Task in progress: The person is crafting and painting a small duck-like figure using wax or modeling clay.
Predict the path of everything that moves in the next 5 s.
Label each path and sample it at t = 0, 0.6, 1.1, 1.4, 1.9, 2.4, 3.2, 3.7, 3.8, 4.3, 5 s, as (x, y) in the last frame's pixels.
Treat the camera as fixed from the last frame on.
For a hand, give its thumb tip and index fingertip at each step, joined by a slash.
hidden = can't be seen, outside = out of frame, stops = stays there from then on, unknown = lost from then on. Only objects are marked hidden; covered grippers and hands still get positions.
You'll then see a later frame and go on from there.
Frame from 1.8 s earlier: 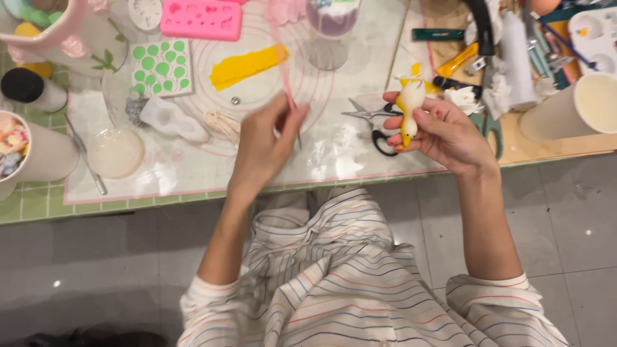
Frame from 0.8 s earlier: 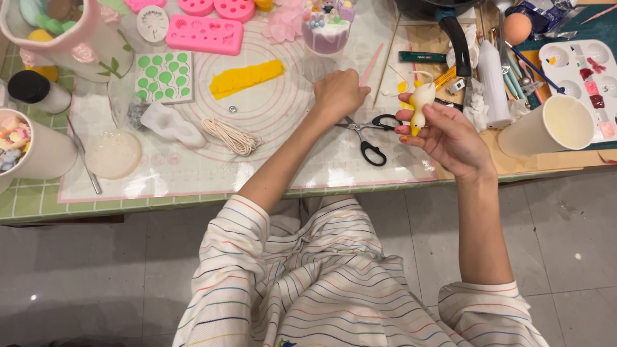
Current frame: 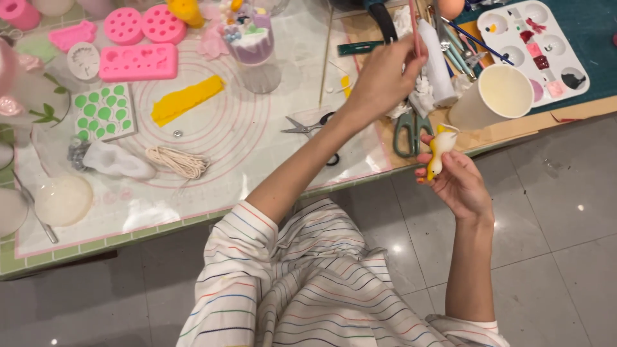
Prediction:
white and yellow duck figure: (440, 152) (447, 157) (448, 152) (446, 149) (447, 148) (440, 145) (273, 156) (259, 157) (261, 156) (273, 159) (270, 157)
thin pink paintbrush: (415, 29) (453, 43) (428, 67) (429, 67) hidden hidden (434, 95) (434, 95) (434, 95) (434, 95) hidden
left hand: (422, 59)/(420, 55) (450, 76)/(439, 72) (430, 92)/(427, 89) (434, 93)/(430, 92) (446, 35)/(456, 27) (451, 37)/(463, 30) (254, 140)/(254, 126) (241, 139)/(238, 128) (244, 139)/(241, 129) (264, 143)/(260, 132) (254, 150)/(252, 148)
right hand: (447, 155)/(426, 138) (454, 158)/(434, 141) (455, 155)/(434, 138) (454, 151)/(433, 135) (454, 150)/(433, 134) (447, 147)/(427, 130) (282, 135)/(266, 157) (268, 141)/(257, 151) (268, 148)/(259, 141) (277, 160)/(273, 141) (275, 155)/(269, 141)

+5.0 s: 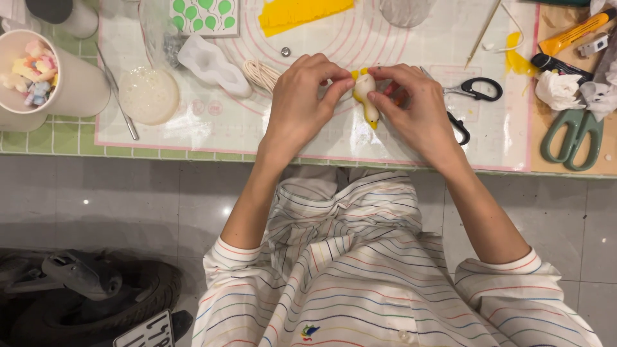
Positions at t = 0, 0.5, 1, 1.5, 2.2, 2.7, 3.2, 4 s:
left hand: (350, 84)/(346, 79) (353, 89)/(348, 87) (355, 93)/(351, 87) (356, 96)/(355, 80) (350, 87)/(353, 78) (352, 88)/(350, 84) (352, 88)/(346, 87) (356, 95)/(354, 91)
right hand: (372, 95)/(370, 72) (372, 90)/(372, 71) (367, 87)/(370, 76) (367, 86)/(369, 78) (366, 89)/(367, 84) stops

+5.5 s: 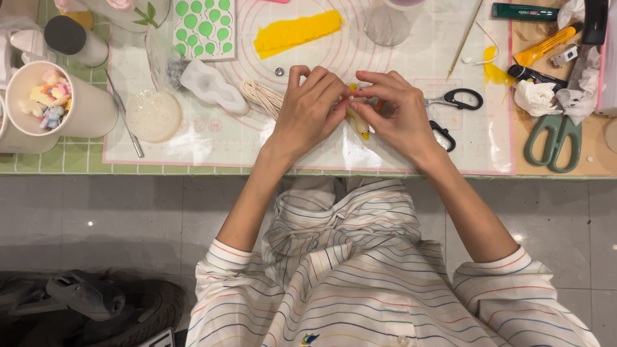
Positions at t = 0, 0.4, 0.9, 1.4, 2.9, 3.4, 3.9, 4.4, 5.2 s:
left hand: (346, 103)/(343, 96) (348, 102)/(344, 96) (347, 103)/(344, 98) (346, 99)/(343, 93) (345, 102)/(345, 99) (346, 102)/(344, 99) (343, 99)/(341, 95) (343, 99)/(341, 95) (328, 92)/(331, 83)
right hand: (356, 104)/(355, 93) (356, 101)/(355, 92) (357, 99)/(355, 92) (356, 99)/(354, 91) (354, 100)/(354, 91) (354, 99)/(352, 91) (358, 99)/(351, 88) (355, 99)/(351, 88) (548, 153)/(585, 150)

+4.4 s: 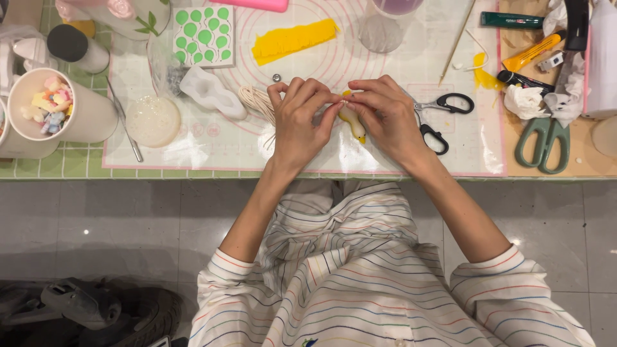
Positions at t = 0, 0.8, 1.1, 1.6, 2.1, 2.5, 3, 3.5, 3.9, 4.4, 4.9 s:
white and yellow duck figure: (351, 118) (354, 116) (351, 123) (358, 124) (362, 127) (363, 128) (362, 128) (360, 127) (358, 125) (351, 123) (348, 125)
large green-handled scissors: (547, 130) (555, 136) (556, 154) (406, 217) (357, 192) (355, 172) (351, 156) (350, 151) (349, 157) (429, 176) (507, 147)
left hand: (340, 106)/(338, 102) (325, 99)/(329, 90) (331, 107)/(334, 96) (342, 110)/(341, 102) (343, 107)/(342, 101) (345, 109)/(340, 107) (344, 112)/(340, 110) (340, 111)/(337, 109) (340, 113)/(338, 110) (327, 107)/(330, 94) (342, 118)/(343, 107)
right hand: (352, 107)/(347, 96) (537, 158)/(571, 154) (554, 186)/(560, 187) (433, 251)/(400, 261) (375, 206)/(348, 238) (373, 181)/(346, 217) (370, 161)/(343, 202) (370, 155)/(345, 197) (361, 163)/(346, 202) (434, 200)/(429, 214) (504, 182)/(532, 180)

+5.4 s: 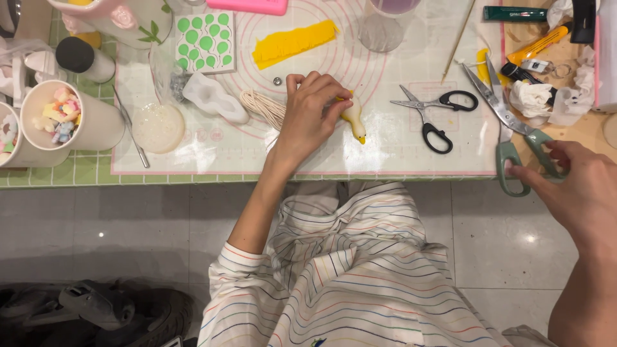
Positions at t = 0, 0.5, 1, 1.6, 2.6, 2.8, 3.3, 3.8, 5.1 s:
white and yellow duck figure: (354, 117) (350, 112) (347, 109) (344, 69) (368, 80) (368, 83) (367, 87) (365, 86) (333, 75)
left hand: (350, 106)/(348, 99) (343, 114)/(353, 93) (335, 123)/(349, 98) (337, 92)/(330, 69) (342, 79)/(340, 59) (341, 75)/(342, 60) (339, 72)/(340, 66) (337, 72)/(338, 69) (317, 94)/(319, 51)
right hand: (512, 170)/(558, 150) (411, 140)/(420, 118) (353, 131)/(369, 99) (369, 95)/(348, 77) (374, 76)/(346, 52) (375, 80)/(349, 52) (373, 86)/(353, 48) (371, 86)/(352, 46) (332, 93)/(338, 41)

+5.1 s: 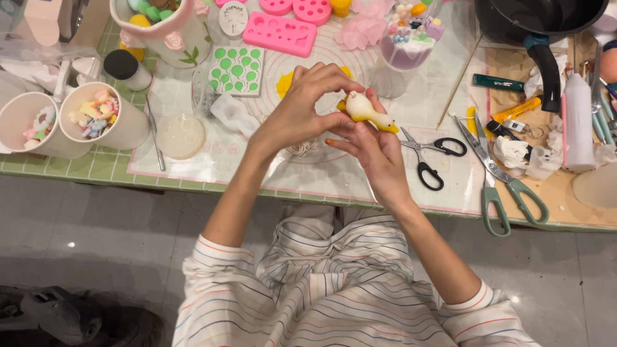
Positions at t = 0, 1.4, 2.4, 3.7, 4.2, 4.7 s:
white and yellow duck figure: (366, 111) (336, 74) (337, 77) (345, 70) (347, 61) (347, 61)
left hand: (349, 125)/(358, 91) (326, 77)/(337, 60) (311, 107)/(315, 78) (308, 88)/(301, 57) outside outside
right hand: (362, 125)/(370, 89) (420, 158)/(425, 127) (341, 98)/(353, 90) (341, 87)/(356, 79) (317, 91)/(320, 69) (309, 93)/(311, 79)

